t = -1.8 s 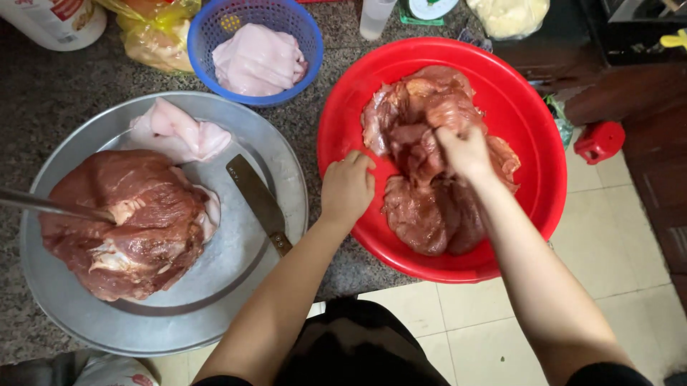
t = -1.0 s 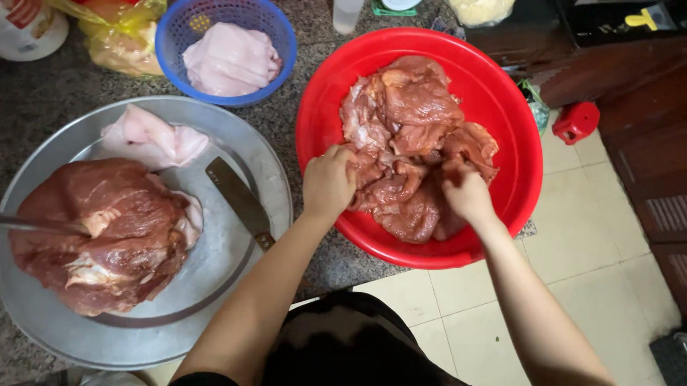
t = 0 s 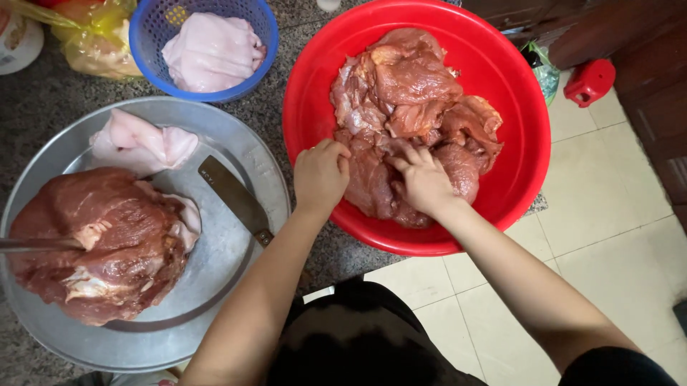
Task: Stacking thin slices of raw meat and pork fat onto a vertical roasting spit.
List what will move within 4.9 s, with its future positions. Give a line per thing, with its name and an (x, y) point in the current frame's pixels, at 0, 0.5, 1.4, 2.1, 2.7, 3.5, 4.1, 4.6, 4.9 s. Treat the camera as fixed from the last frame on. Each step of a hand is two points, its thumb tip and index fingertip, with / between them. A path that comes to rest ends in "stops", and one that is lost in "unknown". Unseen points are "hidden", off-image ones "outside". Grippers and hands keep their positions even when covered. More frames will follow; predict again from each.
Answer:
broad raw meat slice: hidden hidden hidden (439, 27) (439, 27) (439, 27) (414, 61) (409, 60) (449, 45)
meat slice with pale membrane: (413, 84) (413, 84) (417, 66) (394, 92) (391, 90) (390, 167) (393, 181) stops
left hand: (342, 157)/(343, 156) (342, 156)/(343, 155) (341, 154)/(342, 154) (324, 147)/(319, 129) stops
right hand: (396, 181)/(395, 161) (402, 165)/(410, 163) (444, 44)/(444, 39) (378, 156)/(373, 149) (408, 96)/(418, 83) (402, 157)/(393, 149) (360, 110)/(386, 59) (417, 70)/(418, 68) (467, 30)/(463, 32)

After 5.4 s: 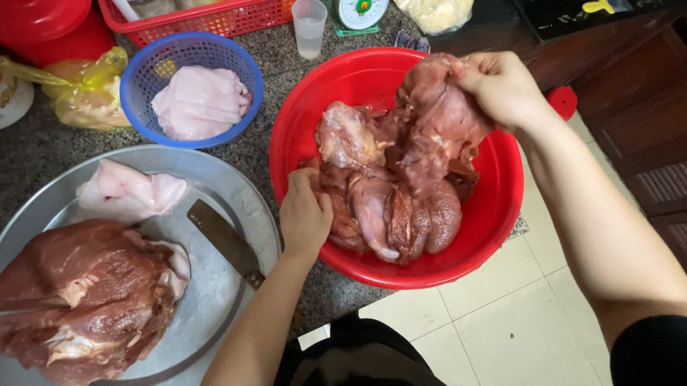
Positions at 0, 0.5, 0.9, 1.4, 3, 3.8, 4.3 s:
broad raw meat slice: (440, 120) (380, 199) (386, 208) stops
thin reddish meat slice: (464, 172) (464, 172) (464, 172) (464, 172) (424, 145) (443, 118) (396, 86)
right hand: (453, 68)/(447, 79) (385, 257)/(375, 254) (394, 148)/(388, 145) (358, 140)/(356, 115) (443, 175)/(422, 140) (464, 77)/(459, 62) (441, 65)/(433, 56)

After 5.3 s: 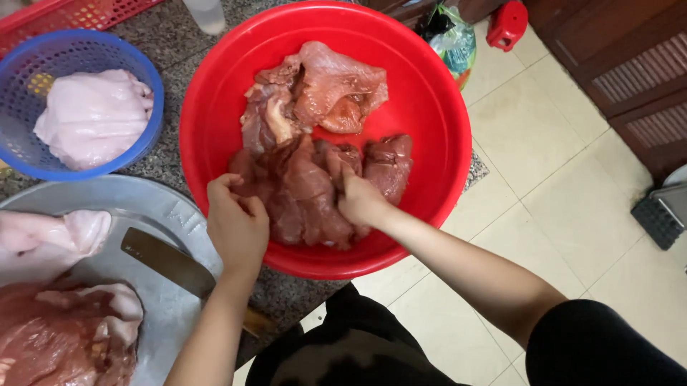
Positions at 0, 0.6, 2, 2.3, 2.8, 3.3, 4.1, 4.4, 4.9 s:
broad raw meat slice: (306, 195) (306, 195) (306, 195) (306, 195) (340, 192) (379, 143) (318, 194) (324, 193) (353, 157)
dark rounded meat slice: (386, 168) (386, 162) (376, 130) (368, 133) stops
left hand: (246, 198)/(235, 178) (247, 198)/(238, 180) (253, 197)/(239, 179) (253, 197)/(238, 178) (251, 196)/(239, 179) (254, 196)/(242, 179) (258, 198)/(246, 181) (260, 198)/(249, 182) (322, 207)/(307, 160)
right hand: (344, 194)/(342, 167) (378, 182)/(396, 174) (404, 98)/(397, 80) (320, 185)/(332, 142) (369, 165)/(352, 151) (414, 147)/(393, 110) (353, 226)/(342, 181) (365, 195)/(352, 166) (369, 125)/(366, 126)

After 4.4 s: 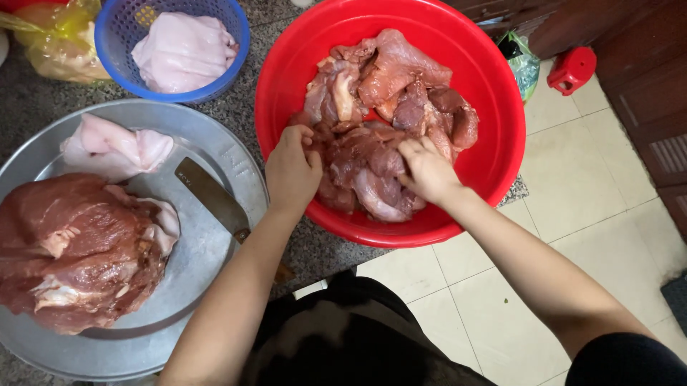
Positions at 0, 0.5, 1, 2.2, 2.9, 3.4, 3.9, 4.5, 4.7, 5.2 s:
broad raw meat slice: (370, 159) (400, 135) (406, 132) outside outside outside (52, 246) (79, 239) (73, 247) (37, 269)
left hand: (310, 150)/(306, 133) (359, 179)/(358, 132) (356, 150)/(360, 126) unknown
right hand: (402, 179)/(397, 148) (421, 117)/(416, 120) (415, 130)/(417, 126) outside outside outside (81, 182)/(81, 177) (106, 185)/(126, 166) (127, 219)/(152, 205) (98, 240)/(123, 237)

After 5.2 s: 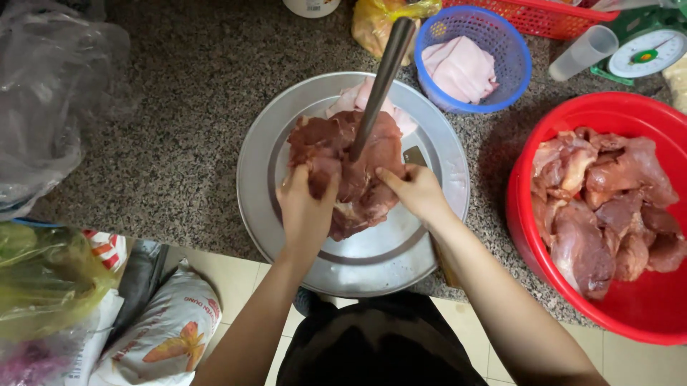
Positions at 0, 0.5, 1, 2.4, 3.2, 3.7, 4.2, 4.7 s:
broad raw meat slice: (347, 166) (350, 177) (346, 181) (352, 164) (348, 165) (349, 166) (353, 167) (347, 171)
left hand: (335, 177)/(316, 170) (324, 165)/(322, 163) (302, 219)/(302, 220) (355, 118)/(347, 108) (301, 165)/(298, 170) (332, 159)/(321, 140) (360, 174)/(351, 161) (304, 181)/(287, 166)
right hand: (380, 171)/(386, 179) (403, 151)/(391, 156) (408, 185)/(407, 192) (379, 116)/(389, 107) (372, 118)/(377, 128) (380, 132)/(388, 117) (368, 174)/(365, 159) (376, 175)/(377, 151)

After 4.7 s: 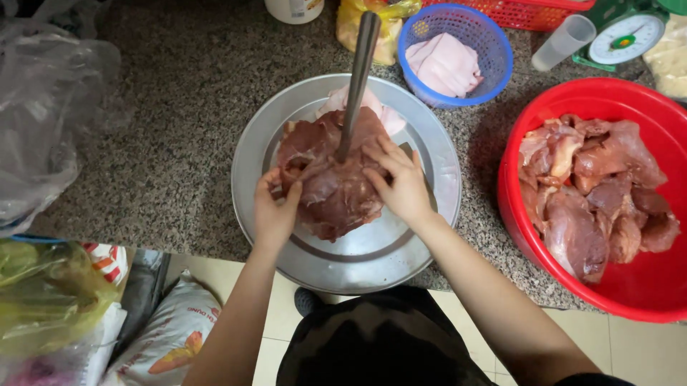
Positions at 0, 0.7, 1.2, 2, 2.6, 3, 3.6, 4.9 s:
pale pork fat sheet: (443, 65) (443, 65) (443, 65) (456, 61) (450, 64) (518, 34) (586, 95) (360, 64)
wooden-handled knife: (437, 227) (437, 227) (437, 227) (437, 227) (437, 227) (437, 227) (437, 227) (435, 172)
left hand: (296, 183)/(279, 169) (283, 186)/(281, 177) (298, 196)/(284, 185) (362, 177)/(365, 169) (395, 149)/(398, 146) (399, 155)/(403, 151) (515, 133)/(512, 112) (354, 38)/outside
right hand: (367, 174)/(366, 150) (392, 171)/(387, 148) (412, 180)/(404, 172) (456, 86)/(449, 75) (456, 78)/(456, 81) (510, 1)/(502, 12) outside/(548, 9) (434, 205)/(443, 196)

